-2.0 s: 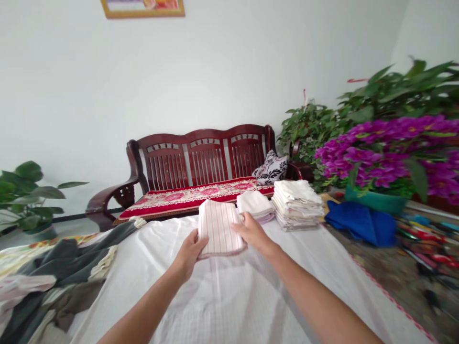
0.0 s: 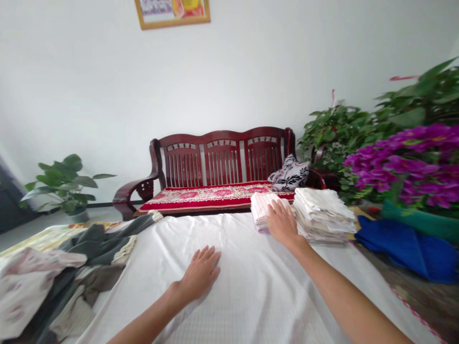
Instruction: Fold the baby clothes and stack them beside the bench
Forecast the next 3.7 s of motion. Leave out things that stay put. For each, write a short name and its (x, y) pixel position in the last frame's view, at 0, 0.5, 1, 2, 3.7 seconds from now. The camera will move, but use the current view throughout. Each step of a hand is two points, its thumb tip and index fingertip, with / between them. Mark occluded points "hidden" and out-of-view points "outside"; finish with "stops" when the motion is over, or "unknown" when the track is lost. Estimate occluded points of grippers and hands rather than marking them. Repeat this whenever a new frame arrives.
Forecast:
white patterned baby pants: (29, 279) (29, 279) (5, 291) (167, 259) (214, 278)
left hand: (216, 267)/(220, 253) (188, 283)/(196, 272) (72, 272)/(37, 263) (172, 257)/(178, 257) (204, 308)/(214, 305)
right hand: (267, 215)/(268, 206) (250, 265)/(248, 253) (250, 264)/(247, 254) (251, 265)/(247, 254) (274, 240)/(272, 236)

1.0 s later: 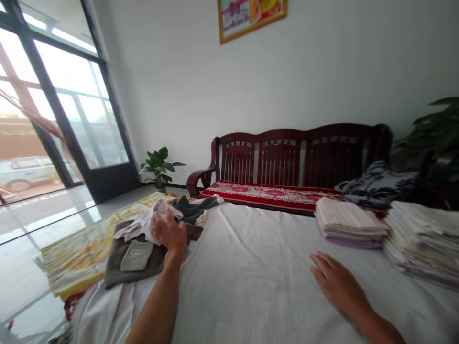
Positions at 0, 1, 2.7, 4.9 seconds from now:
white patterned baby pants: (149, 221) (233, 235) (277, 261) (277, 268)
left hand: (181, 220)/(167, 208) (242, 232)/(244, 234) (284, 271)/(289, 276) (222, 213)/(221, 214)
right hand: (314, 266)/(309, 256) (316, 266)/(309, 256) (355, 247)/(351, 243) unknown

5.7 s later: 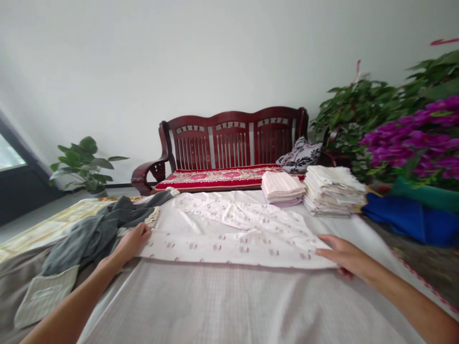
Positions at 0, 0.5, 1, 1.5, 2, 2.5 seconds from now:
white patterned baby pants: (240, 234) (243, 242) (239, 242) (240, 241) (243, 241) (250, 247)
left hand: (151, 231)/(148, 235) (172, 230)/(170, 236) unknown
right hand: (312, 247)/(312, 236) (302, 227)/(298, 224) (279, 222)/(279, 214) (279, 223)/(279, 215) (261, 259)/(259, 262) (267, 284)/(268, 290)

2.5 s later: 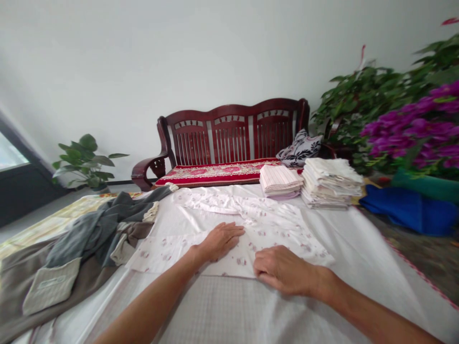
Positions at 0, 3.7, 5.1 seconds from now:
white patterned baby pants: (245, 239) (238, 223) (238, 223)
left hand: (238, 238)/(246, 233) (179, 196)/(177, 189) (185, 194)/(185, 194)
right hand: (261, 274)/(262, 279) (242, 208)/(242, 216) (250, 213)/(250, 203)

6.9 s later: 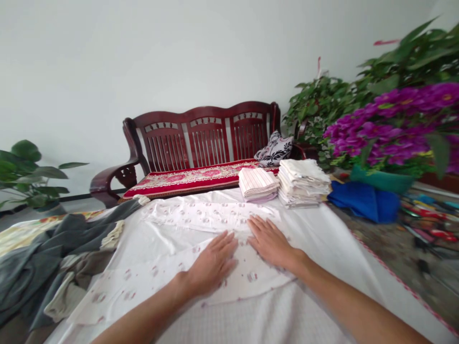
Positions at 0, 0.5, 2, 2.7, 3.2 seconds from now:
white patterned baby pants: (208, 244) (208, 244) (208, 244) (203, 258) (212, 226)
left hand: (230, 258)/(236, 241) (251, 279)/(260, 272) (137, 326)/(149, 287) (85, 304)/(98, 300) unknown
right hand: (253, 235)/(250, 220) (284, 225)/(288, 228) (286, 240)/(279, 228) (302, 270)/(300, 268) (285, 216)/(283, 218)

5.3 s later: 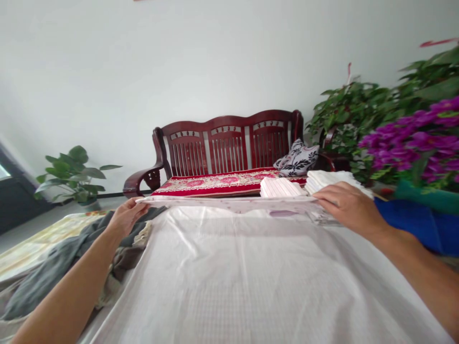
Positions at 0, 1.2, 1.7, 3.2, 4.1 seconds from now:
white patterned baby pants: (229, 204) (231, 243) (229, 242) (235, 242) (235, 242)
right hand: (318, 200)/(310, 201) (277, 223)/(277, 228) (267, 221)/(269, 225) (261, 245)/(255, 229) (267, 247)/(263, 231)

